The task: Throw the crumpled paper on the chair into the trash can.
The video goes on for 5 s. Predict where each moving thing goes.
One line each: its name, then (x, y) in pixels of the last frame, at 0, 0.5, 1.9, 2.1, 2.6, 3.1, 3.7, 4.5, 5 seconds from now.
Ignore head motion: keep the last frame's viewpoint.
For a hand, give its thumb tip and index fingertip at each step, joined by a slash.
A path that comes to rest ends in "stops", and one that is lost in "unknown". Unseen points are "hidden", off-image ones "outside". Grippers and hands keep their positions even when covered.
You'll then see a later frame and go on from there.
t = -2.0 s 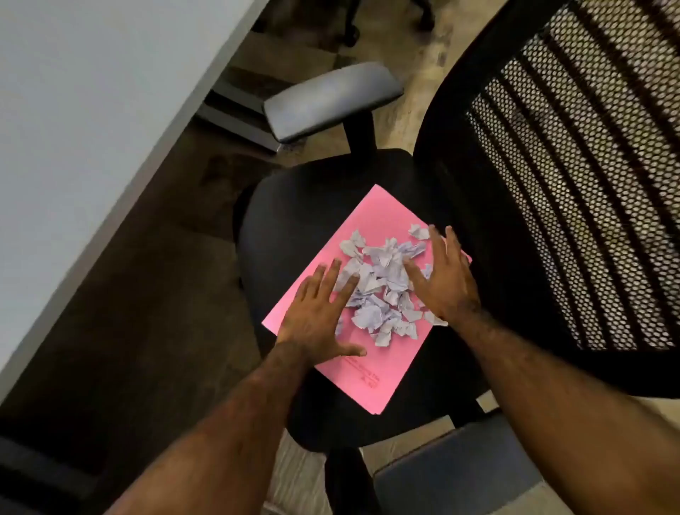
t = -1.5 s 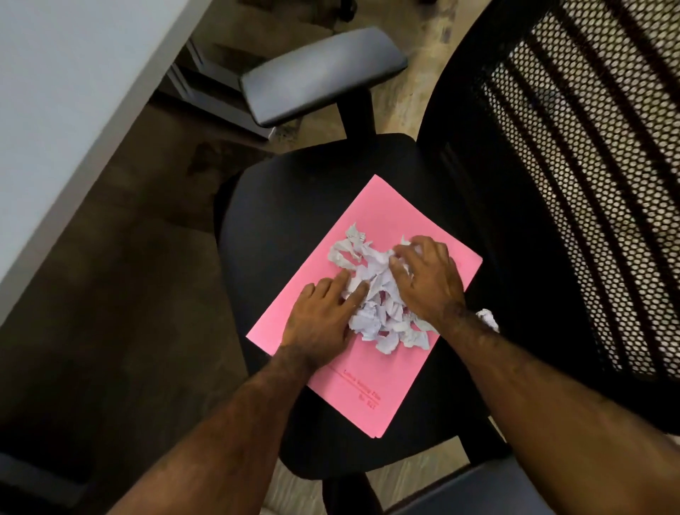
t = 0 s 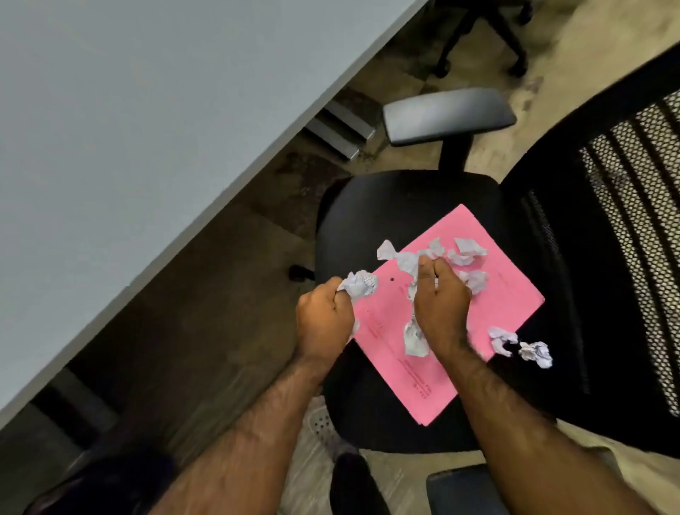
crumpled white paper bunch: (358, 285) (100, 473) hidden hidden hidden hidden hidden hidden hidden
crumpled white paper bunch: (413, 289) (123, 441) hidden hidden hidden hidden hidden hidden hidden
crumpled white paper bunch: (433, 329) (433, 329) (433, 329) (433, 329) (433, 329) (442, 336) (453, 344) (418, 314) (412, 311)
crumpled white paper bunch: (521, 348) (521, 348) (521, 348) (521, 348) (521, 348) (521, 348) (501, 336) (477, 325) (441, 311)
left hand: (335, 292)/(339, 306) (88, 487)/(115, 472) outside outside outside/(113, 472) (336, 375)/(326, 337) (477, 368)/(468, 321) (425, 322)/(419, 308) (416, 317)/(405, 310)
right hand: (426, 260)/(420, 280) (145, 387)/(153, 415) outside outside (115, 500)/(153, 431) (422, 319)/(454, 301) (496, 315)/(519, 319) (495, 291)/(493, 294) (428, 309)/(447, 293)

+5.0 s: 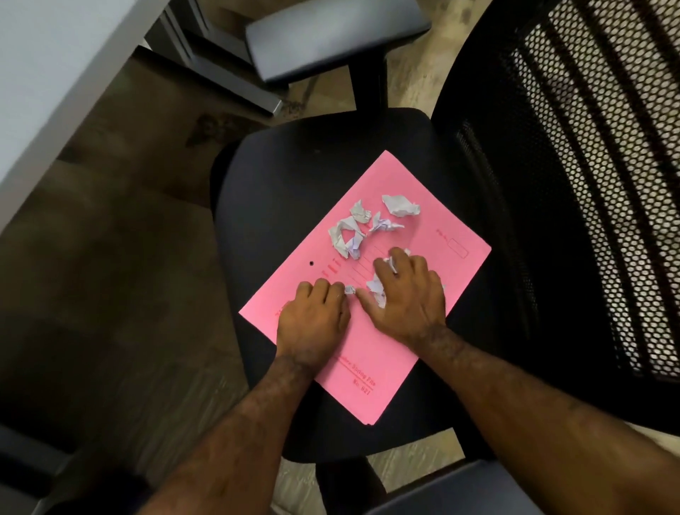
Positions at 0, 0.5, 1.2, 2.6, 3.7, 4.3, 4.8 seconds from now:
crumpled white paper bunch: (347, 291) (299, 290) outside hidden hidden hidden hidden
crumpled white paper bunch: (380, 285) (367, 274) outside hidden hidden hidden hidden
crumpled white paper bunch: (347, 233) (347, 233) (347, 233) (347, 233) (347, 233) (347, 233) (351, 266)
left hand: (347, 302)/(335, 294) (314, 286)/(310, 294) outside outside (147, 451)/(159, 401) (375, 259)/(349, 197) (352, 257)/(338, 253)
right hand: (362, 288)/(383, 264) (350, 263)/(358, 266) outside outside (134, 405)/(162, 349) (374, 234)/(403, 192) (366, 242)/(377, 247)

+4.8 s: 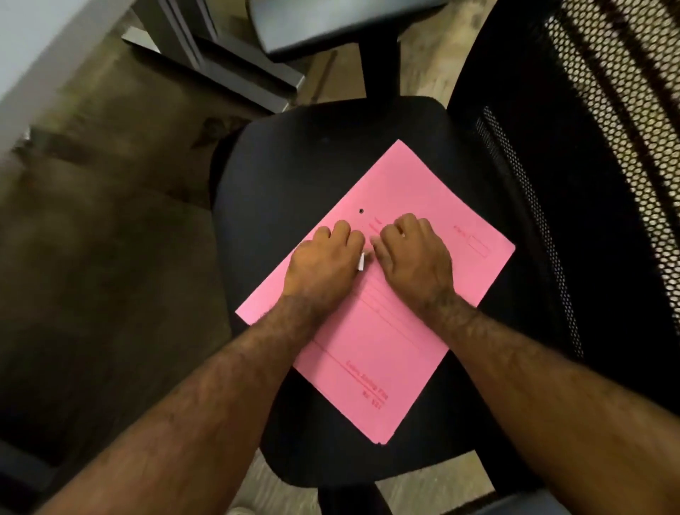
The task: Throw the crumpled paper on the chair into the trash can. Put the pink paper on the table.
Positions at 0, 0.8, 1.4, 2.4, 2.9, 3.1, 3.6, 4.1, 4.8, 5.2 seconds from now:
crumpled white paper bunch: (360, 261) (11, 506) outside hidden hidden hidden hidden hidden hidden hidden
pink paper folder: (378, 290) (378, 290) (378, 290) (378, 290) (378, 290) (378, 290) (378, 290) (381, 287) (146, 345) hidden
left hand: (361, 252)/(346, 248) outside/(15, 510) outside outside outside outside (238, 376)/(213, 321) (268, 302)/(255, 268) outside unknown
right hand: (377, 235)/(389, 241) outside/(39, 453) outside outside outside outside (311, 330)/(362, 306) (414, 350)/(421, 357) (292, 490)/(324, 411) unknown

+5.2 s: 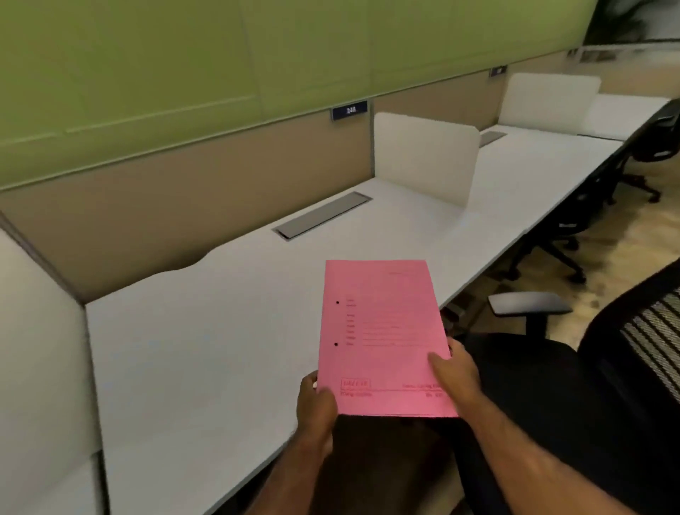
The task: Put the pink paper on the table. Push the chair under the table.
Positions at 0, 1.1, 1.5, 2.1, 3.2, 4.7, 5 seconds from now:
pink paper folder: (382, 338) (268, 263) (262, 262) stops
left hand: (338, 378)/(329, 369) (261, 286)/(250, 284) (269, 280)/(244, 278) (266, 285)/(241, 281) (253, 360)/(222, 348) (616, 401)/(548, 368) outside/(645, 369)
right hand: (432, 354)/(435, 339) (296, 254)/(298, 246) (285, 259)/(292, 246) (285, 265)/(288, 251) (300, 340)/(308, 312) (671, 367)/(638, 321) outside

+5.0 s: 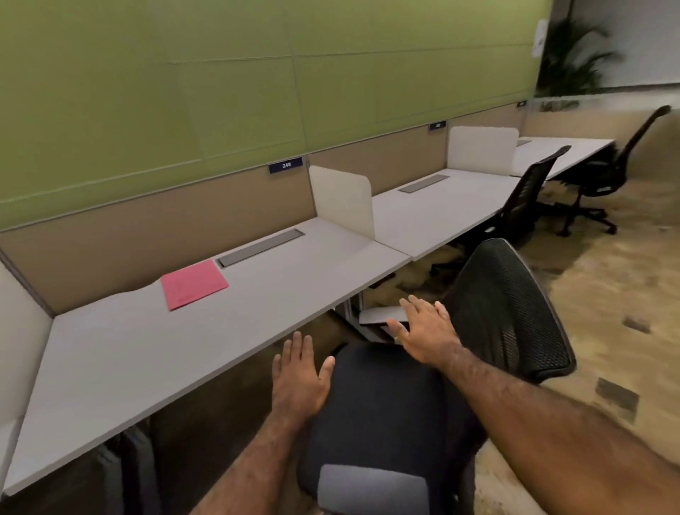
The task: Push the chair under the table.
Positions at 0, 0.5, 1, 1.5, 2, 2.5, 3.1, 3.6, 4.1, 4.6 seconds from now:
black mesh-back office chair: (452, 388) (452, 388) (476, 392) (488, 359) (448, 369) (370, 415) (290, 428) (248, 391) (236, 354) (231, 341)
left hand: (328, 354)/(304, 332) (376, 419)/(348, 383) (489, 356)/(452, 323) (569, 336)/(519, 301) (516, 352)/(480, 324) (373, 407)/(359, 393) (238, 405)/(207, 371) (193, 364)/(169, 340) (164, 333)/(147, 322) (161, 318)/(149, 324)
right hand: (391, 318)/(403, 298) (497, 341)/(514, 329) (526, 311)/(533, 298) (505, 280)/(514, 260) (465, 269)/(483, 252) (413, 287)/(422, 282) (345, 307)/(351, 299) (306, 296)/(313, 290) (276, 284)/(287, 281) (270, 272)/(276, 279)

